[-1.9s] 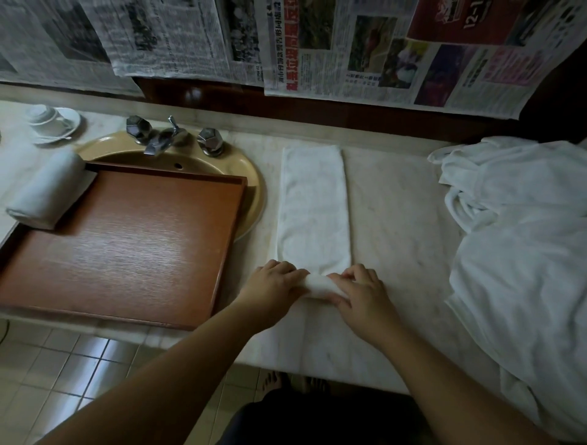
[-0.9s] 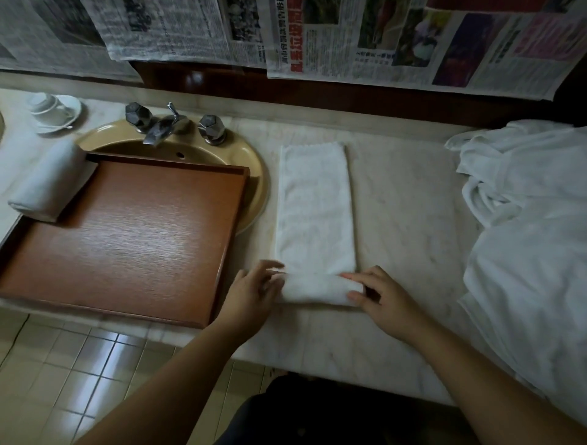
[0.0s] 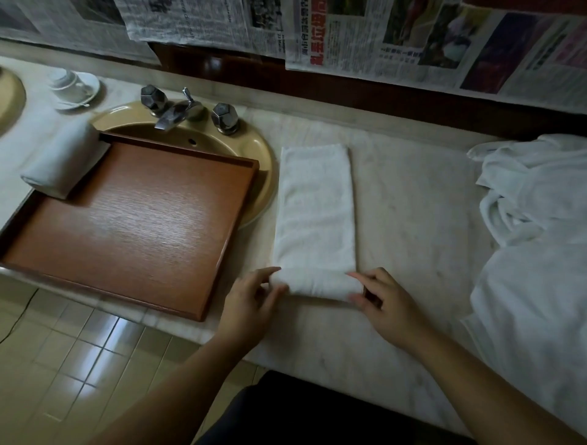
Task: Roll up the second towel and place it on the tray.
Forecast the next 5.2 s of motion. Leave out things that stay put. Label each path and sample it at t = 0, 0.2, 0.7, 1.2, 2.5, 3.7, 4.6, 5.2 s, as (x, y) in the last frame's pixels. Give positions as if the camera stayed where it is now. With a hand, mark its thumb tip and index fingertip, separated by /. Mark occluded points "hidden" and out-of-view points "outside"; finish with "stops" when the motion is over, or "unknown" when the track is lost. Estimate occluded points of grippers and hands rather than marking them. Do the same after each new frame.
white hand towel: (316, 227) (315, 223) (315, 220) (312, 216) (310, 203) (326, 220) (327, 210) (324, 210)
left hand: (284, 287)/(279, 270) (279, 268)/(278, 265) (287, 289)/(283, 259) (283, 259)/(280, 246) (289, 232)/(287, 226) (302, 261)/(299, 233) (305, 224)/(310, 217) (313, 224)/(304, 208)
right hand: (351, 293)/(348, 272) (346, 277)/(347, 273) (346, 283)/(345, 258) (339, 245)/(344, 245) (338, 242)/(340, 232) (350, 268)/(355, 241) (356, 238)/(336, 226) (336, 234)/(340, 214)

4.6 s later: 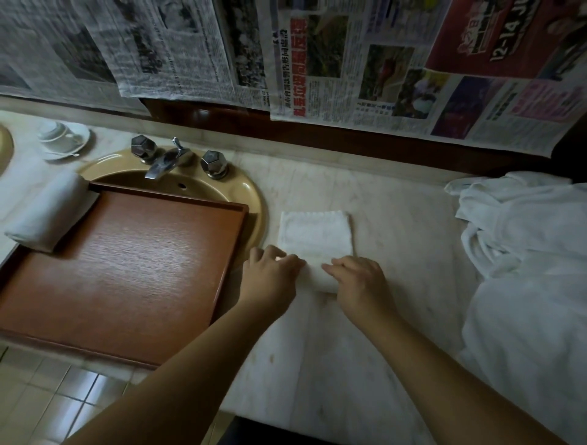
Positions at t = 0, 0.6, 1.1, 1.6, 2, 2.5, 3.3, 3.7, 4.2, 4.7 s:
white hand towel: (316, 252) (314, 252) (313, 249) (325, 296) (323, 297) (324, 299) (326, 287) (324, 288) (319, 276) (311, 275)
left hand: (296, 268)/(301, 259) (304, 267)/(294, 250) (303, 261)/(292, 254) (297, 311)/(294, 286) (300, 299)/(295, 288) (302, 321)/(291, 290) (302, 294)/(298, 276) (300, 299)/(289, 274) (293, 267)/(283, 268) (296, 264)/(281, 286)
right hand: (346, 280)/(327, 267) (327, 276)/(329, 254) (335, 264)/(343, 255) (348, 305)/(347, 299) (349, 297)/(357, 299) (352, 325)/(354, 295) (351, 296)/(353, 282) (347, 300)/(348, 275) (340, 269)/(342, 266) (333, 290)/(332, 252)

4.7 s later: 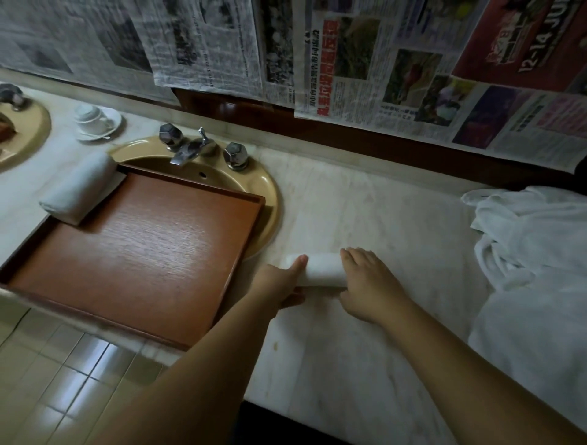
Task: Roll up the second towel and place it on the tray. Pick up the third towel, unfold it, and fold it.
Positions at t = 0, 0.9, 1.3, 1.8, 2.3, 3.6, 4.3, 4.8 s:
white hand towel: (321, 270) (313, 307) (233, 260) (90, 230) (91, 192) stops
left hand: (308, 257)/(290, 278) (306, 255)/(289, 243) (249, 180)/(236, 164) (118, 174)/(109, 171) (61, 192)/(54, 177) (44, 180)/(57, 178) (28, 178)/(34, 179) (291, 249)/(291, 251)
right hand: (342, 286)/(343, 249) (314, 359)/(331, 295) (219, 273)/(226, 236) (72, 234)/(109, 230) (81, 189)/(113, 201) (93, 183)/(112, 189) (108, 191)/(129, 180) (338, 263)/(349, 246)

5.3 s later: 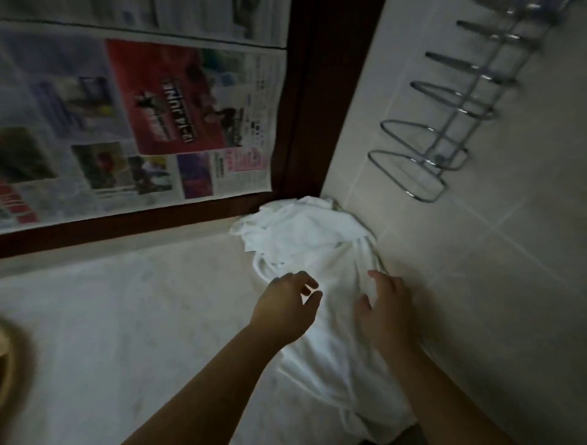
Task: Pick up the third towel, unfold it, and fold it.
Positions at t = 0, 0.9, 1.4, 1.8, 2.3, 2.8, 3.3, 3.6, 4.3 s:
white hand towel: (335, 321) (337, 283) (313, 321) hidden hidden hidden hidden outside (163, 439)
left hand: (320, 289)/(317, 285) (316, 223)/(316, 223) (240, 223)/(209, 212) unknown
right hand: (364, 302)/(370, 278) (352, 227)/(355, 227) (329, 191)/(336, 198) unknown

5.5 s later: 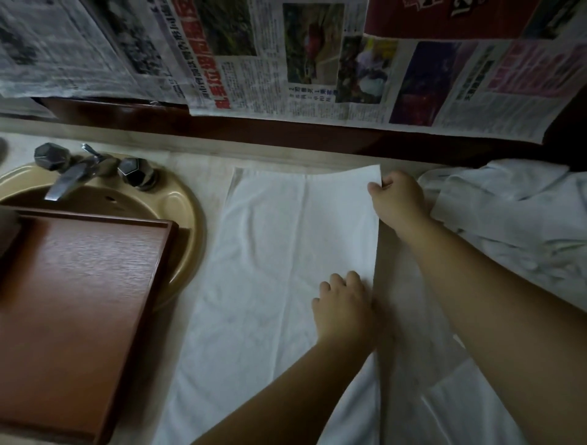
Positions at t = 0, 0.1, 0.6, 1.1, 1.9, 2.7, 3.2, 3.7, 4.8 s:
white hand towel: (280, 307) (282, 307) (260, 308) (245, 334) (230, 344) (228, 345) (228, 337) (246, 320) (236, 316)
left hand: (369, 295)/(356, 294) (354, 291)/(355, 297) (235, 272)/(232, 285) (234, 367)/(236, 363) outside outside outside (179, 393)/(167, 405) (154, 376)/(164, 399)
right hand: (374, 183)/(378, 194) (370, 182)/(375, 191) (259, 200)/(269, 199) (249, 235)/(254, 204) (251, 236)/(255, 206) (255, 235)/(259, 205) (244, 210)/(250, 189) (246, 197)/(265, 174) (220, 180)/(228, 178)

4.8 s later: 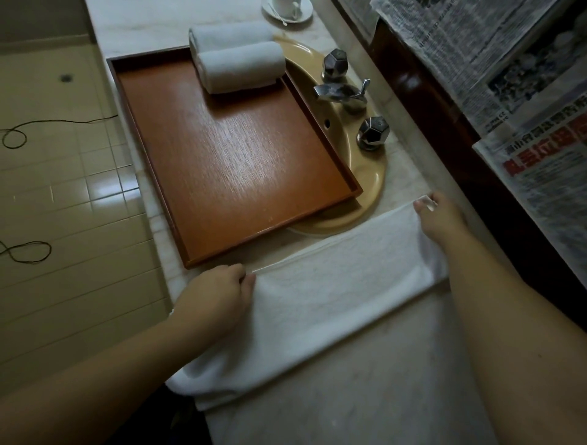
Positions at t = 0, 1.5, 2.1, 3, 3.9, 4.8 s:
white hand towel: (326, 298) (320, 295) (321, 292) (309, 293) (344, 299) (320, 318)
left hand: (253, 270)/(243, 290) (290, 358)/(264, 280) (293, 361)/(268, 281) (294, 363)/(268, 280) (285, 373)/(287, 303) (207, 331)/(211, 317)
right hand: (417, 201)/(421, 205) (372, 255)/(386, 222) (392, 228)/(410, 207) (324, 262)/(369, 244) (390, 250)/(425, 238) (210, 396)/(211, 404)

